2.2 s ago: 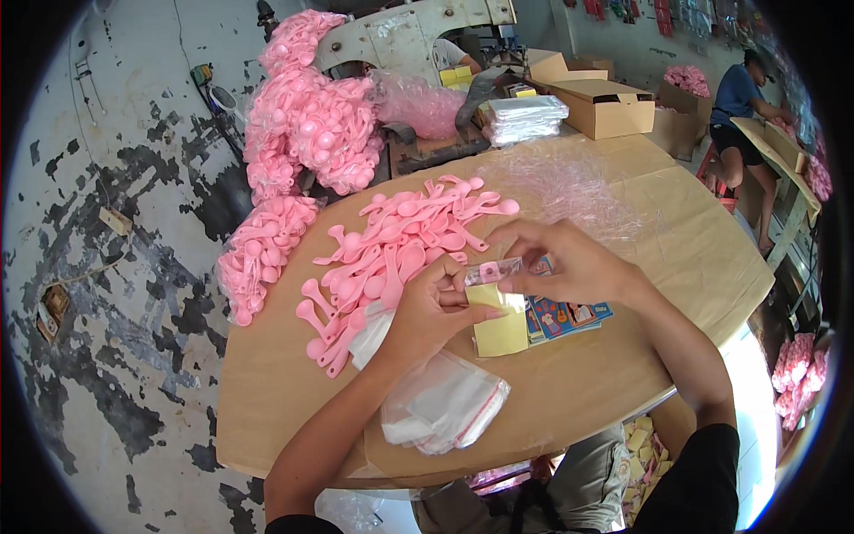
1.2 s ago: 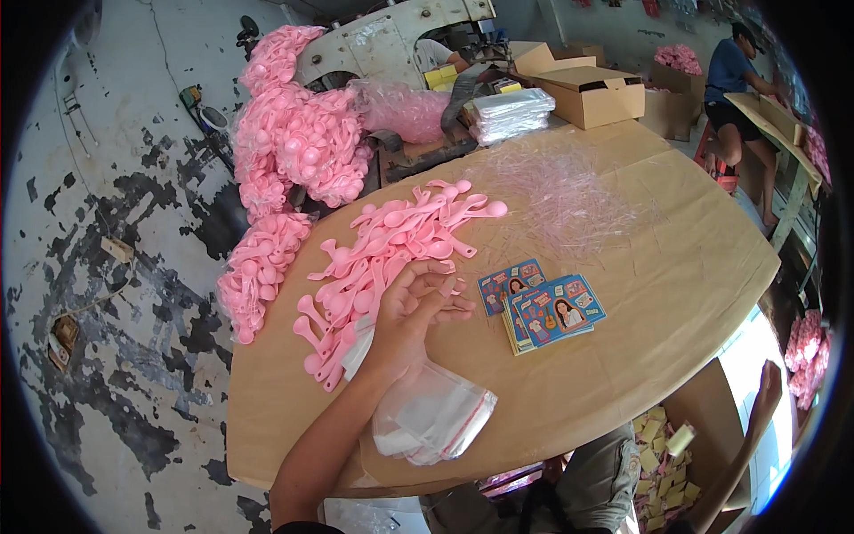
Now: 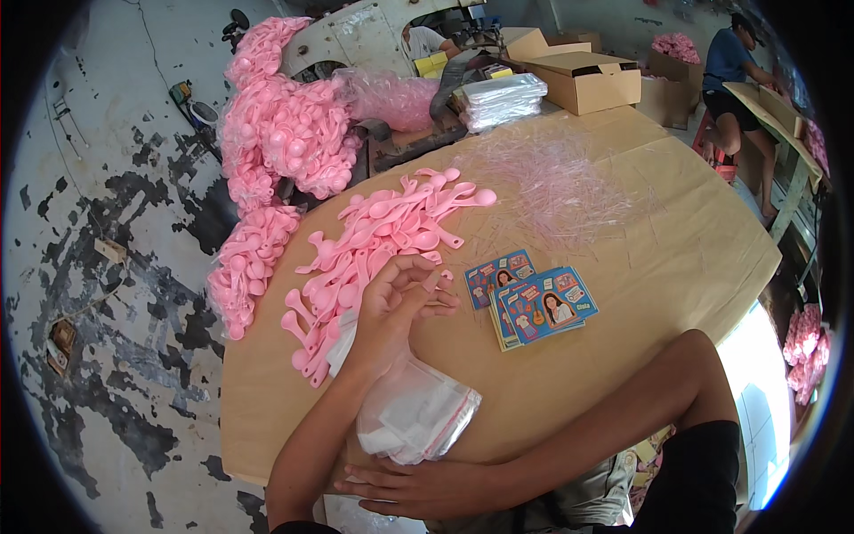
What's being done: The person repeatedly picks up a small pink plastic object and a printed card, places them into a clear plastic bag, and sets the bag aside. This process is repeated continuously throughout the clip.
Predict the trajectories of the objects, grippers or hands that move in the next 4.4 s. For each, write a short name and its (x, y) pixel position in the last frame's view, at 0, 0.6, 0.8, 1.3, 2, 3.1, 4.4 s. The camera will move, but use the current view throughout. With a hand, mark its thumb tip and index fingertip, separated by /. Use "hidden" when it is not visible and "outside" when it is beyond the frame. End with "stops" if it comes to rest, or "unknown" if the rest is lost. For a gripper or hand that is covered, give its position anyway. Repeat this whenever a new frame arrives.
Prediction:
left hand: (430, 276)/(434, 268) (433, 284)/(439, 268) (434, 282)/(439, 268) (366, 259)/(380, 240) (339, 260)/(365, 277) (266, 256)/(324, 295) (260, 257)/(349, 225)
right hand: (399, 507)/(361, 491) (397, 499)/(369, 484) (398, 499)/(366, 484) (401, 500)/(362, 484) (401, 500)/(364, 482) (417, 511)/(382, 498) (400, 295)/(369, 244)

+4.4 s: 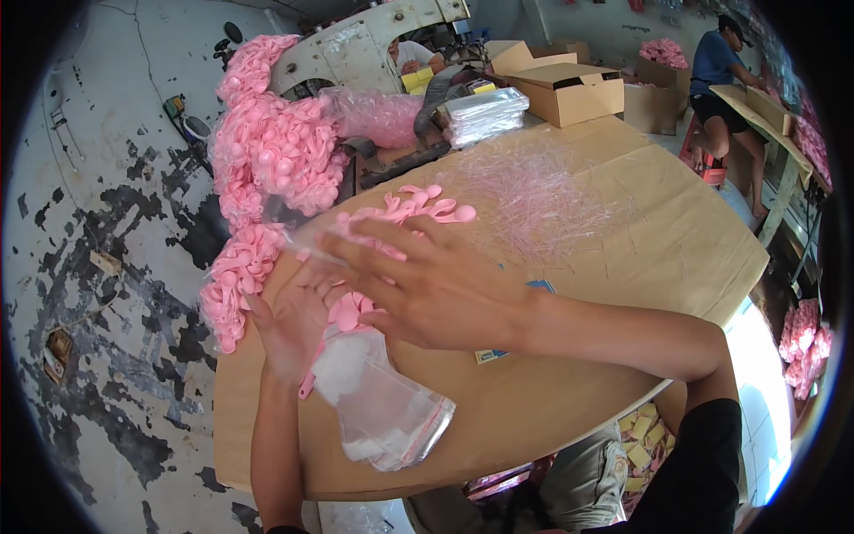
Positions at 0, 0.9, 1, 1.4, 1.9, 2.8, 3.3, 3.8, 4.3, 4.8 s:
clear plastic bag: (304, 238) (328, 264) (328, 264) (307, 275) (358, 285) (363, 298) (365, 299) (348, 288) (332, 287) (356, 302)
blue printed card with yellow back: (464, 298) (464, 298) (464, 298) (464, 298) (464, 298) (464, 298) (466, 294) (443, 233) (382, 263) (384, 296)
left hand: (245, 278)/(327, 246) (326, 269)/(353, 241) (316, 266)/(342, 237) (307, 272)/(337, 244) (353, 278)/(377, 262) (368, 277)/(384, 266) (367, 279)/(386, 272) (354, 273)/(372, 264) (338, 267)/(353, 253) (357, 279)/(379, 271)
right hand: (373, 313)/(343, 265) (399, 272)/(395, 261) (399, 262)/(398, 263) (389, 265)/(385, 238) (402, 290)/(403, 292) (522, 314)/(505, 286) (491, 292)/(476, 272) (467, 235)/(471, 234) (416, 270)/(416, 267) (410, 296)/(416, 293)

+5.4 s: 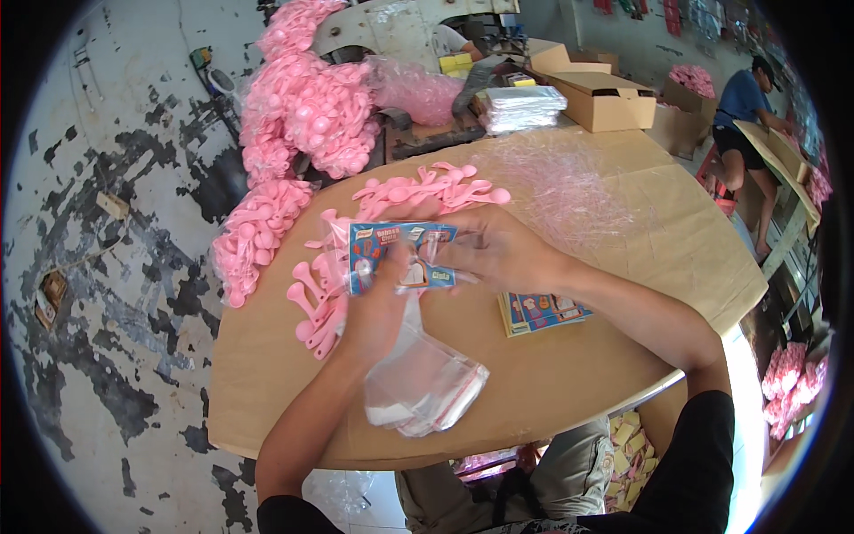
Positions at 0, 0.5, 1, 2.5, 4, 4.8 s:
clear plastic bag: (407, 256) (354, 239) (338, 228) (483, 188) (453, 286) (458, 304)
blue printed card with yellow back: (402, 258) (324, 240) (311, 232) (506, 201) (481, 301) (483, 314)
small pink plastic spoon: hidden (428, 287) (443, 190) (472, 199) (460, 273) (468, 285)
left hand: (401, 245)/(404, 206) (374, 229)/(361, 190) (347, 221)/(334, 188) (419, 260)/(415, 225) (410, 250)/(423, 233) (425, 261)/(430, 235)
right hand: (420, 255)/(417, 259) (443, 284)/(431, 276) (458, 189)/(455, 193) (488, 153)/(491, 160) (449, 216)/(444, 205) (445, 239)/(446, 224)

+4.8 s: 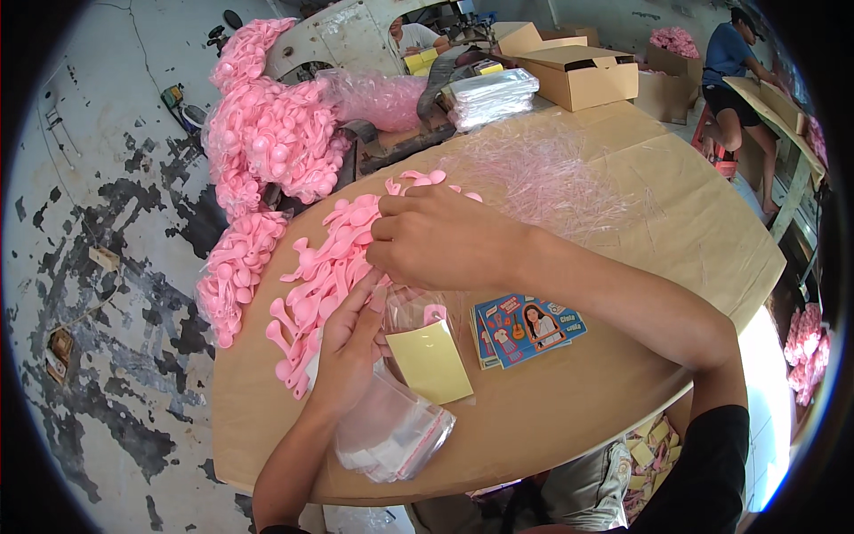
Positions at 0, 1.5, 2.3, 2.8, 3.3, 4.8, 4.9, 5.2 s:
clear plastic bag: (422, 339) (406, 328) (415, 331) (412, 321) (393, 310) (383, 314) stops
blue printed card with yellow back: (430, 363) (415, 351) (422, 352) (419, 346) (402, 322) (386, 321) stops
small pink plastic spoon: (434, 315) (411, 300) (421, 304) (413, 292) hidden hidden hidden hidden
left hand: (376, 298)/(386, 264) (358, 282)/(373, 253) (365, 286)/(382, 256) (353, 284)/(367, 258) (328, 275)/(339, 249) (346, 289)/(356, 277) (348, 291)/(359, 280) (348, 296)/(361, 287)
right hand: (398, 269)/(398, 251) (493, 144)/(484, 158) (462, 230)/(467, 238) (505, 157)/(499, 141) (374, 281)/(392, 270) (409, 254)/(390, 263) (412, 252)/(393, 260) (419, 250)/(399, 261)

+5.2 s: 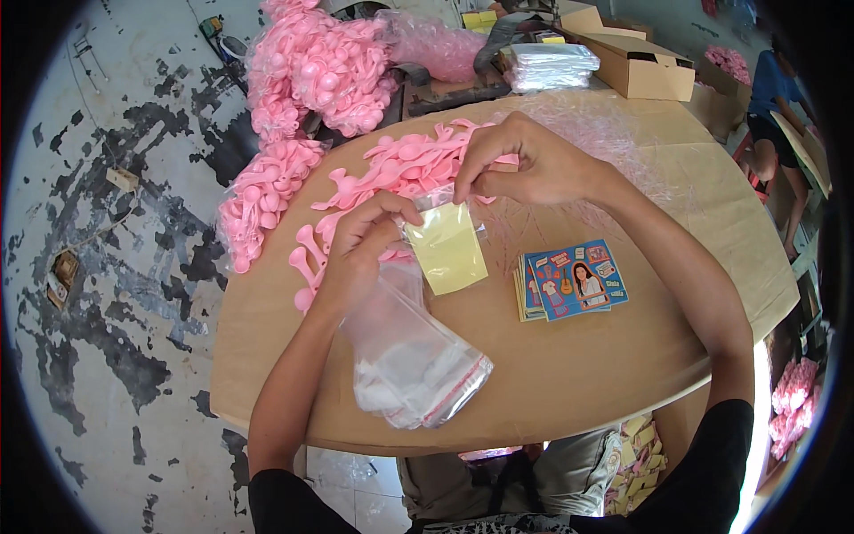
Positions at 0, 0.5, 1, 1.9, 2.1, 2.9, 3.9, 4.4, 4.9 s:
clear plastic bag: (444, 242) (443, 243) (675, 455) hidden hidden hidden hidden hidden hidden
blue printed card with yellow back: (447, 248) (446, 253) (675, 459) hidden hidden hidden hidden hidden hidden
clear plastic bag: hidden hidden (414, 359) (460, 249) (438, 266) (415, 233) (393, 249) (432, 246) (420, 242)
blue printed card with yellow back: (578, 279) (578, 279) (578, 279) (578, 279) (578, 279) (543, 204) (470, 236) (458, 235) (440, 223)
left hand: (397, 225)/(413, 217) (434, 243)/(405, 225) (360, 392)/(369, 341) (412, 386)/(421, 340) (452, 239)/(474, 219) (428, 211)/(441, 198) (417, 214)/(434, 196) (425, 218)/(454, 234) (435, 222)/(458, 204)
right hand: (482, 188)/(462, 195) (455, 187)/(434, 178) (611, 320)/(600, 298) (477, 200)/(499, 231) (482, 234)/(512, 254) (536, 198)/(531, 206) (480, 253)/(466, 245) (480, 253)/(463, 246) (464, 236)/(453, 236)

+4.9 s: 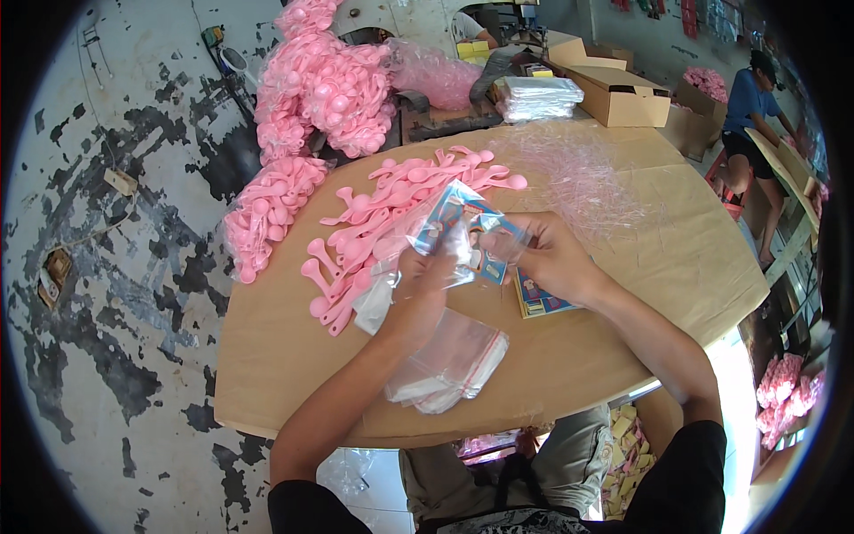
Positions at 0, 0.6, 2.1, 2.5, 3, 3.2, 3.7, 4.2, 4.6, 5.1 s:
clear plastic bag: (454, 247) (443, 232) (372, 197) (366, 192) (389, 195) (462, 126) (487, 228) (474, 246) (467, 249) (470, 269)
blue printed card with yellow back: (467, 234) (411, 231) (337, 210) (332, 208) (365, 209) (438, 139) (497, 252) (481, 269) (475, 279) (474, 290)
small pink plastic spoon: hidden hidden (480, 158) (451, 159) (405, 181) (479, 110) (489, 231) (469, 227) (468, 234) (473, 251)
left hand: (466, 231)/(480, 219) (451, 226)/(446, 188) (377, 193)/(370, 172) (366, 188)/(361, 166) (387, 196)/(396, 176) (385, 192)/(396, 177) (497, 272)/(482, 219) (467, 245)/(477, 227) (434, 210)/(452, 200) (452, 227)/(461, 209)
right hand: (489, 243)/(476, 244) (449, 214)/(445, 217) (502, 152)/(505, 144) (492, 140)/(483, 138) (422, 168)/(423, 162) (479, 108)/(484, 105) (455, 179)/(456, 159) (461, 171)/(459, 170) (458, 161)/(453, 148) (452, 206)/(454, 197)

